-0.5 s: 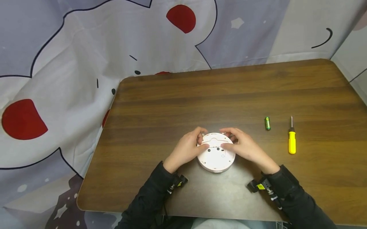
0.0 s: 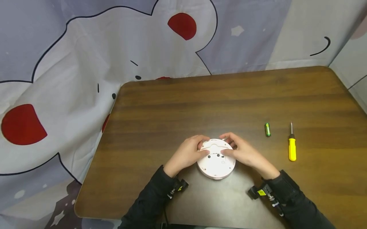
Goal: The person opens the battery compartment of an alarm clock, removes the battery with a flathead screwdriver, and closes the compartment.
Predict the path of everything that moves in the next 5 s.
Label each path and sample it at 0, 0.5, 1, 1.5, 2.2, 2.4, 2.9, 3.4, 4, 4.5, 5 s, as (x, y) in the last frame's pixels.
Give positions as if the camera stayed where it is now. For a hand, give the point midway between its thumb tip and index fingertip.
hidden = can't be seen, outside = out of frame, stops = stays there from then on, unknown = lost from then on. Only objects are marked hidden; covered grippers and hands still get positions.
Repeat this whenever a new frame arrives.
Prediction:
round white alarm clock: (216, 158) (216, 158) (216, 158) (216, 159) (216, 156) (217, 155) (218, 151) (219, 152) (214, 157) (214, 154) (214, 152)
left hand: (207, 145) (207, 145) (205, 144) (199, 157) (199, 154) (199, 153) (197, 147) (194, 153) (191, 154) (192, 150) (193, 148)
right hand: (218, 144) (218, 144) (219, 143) (225, 158) (227, 154) (229, 153) (231, 149) (233, 148) (231, 156) (229, 152) (229, 149)

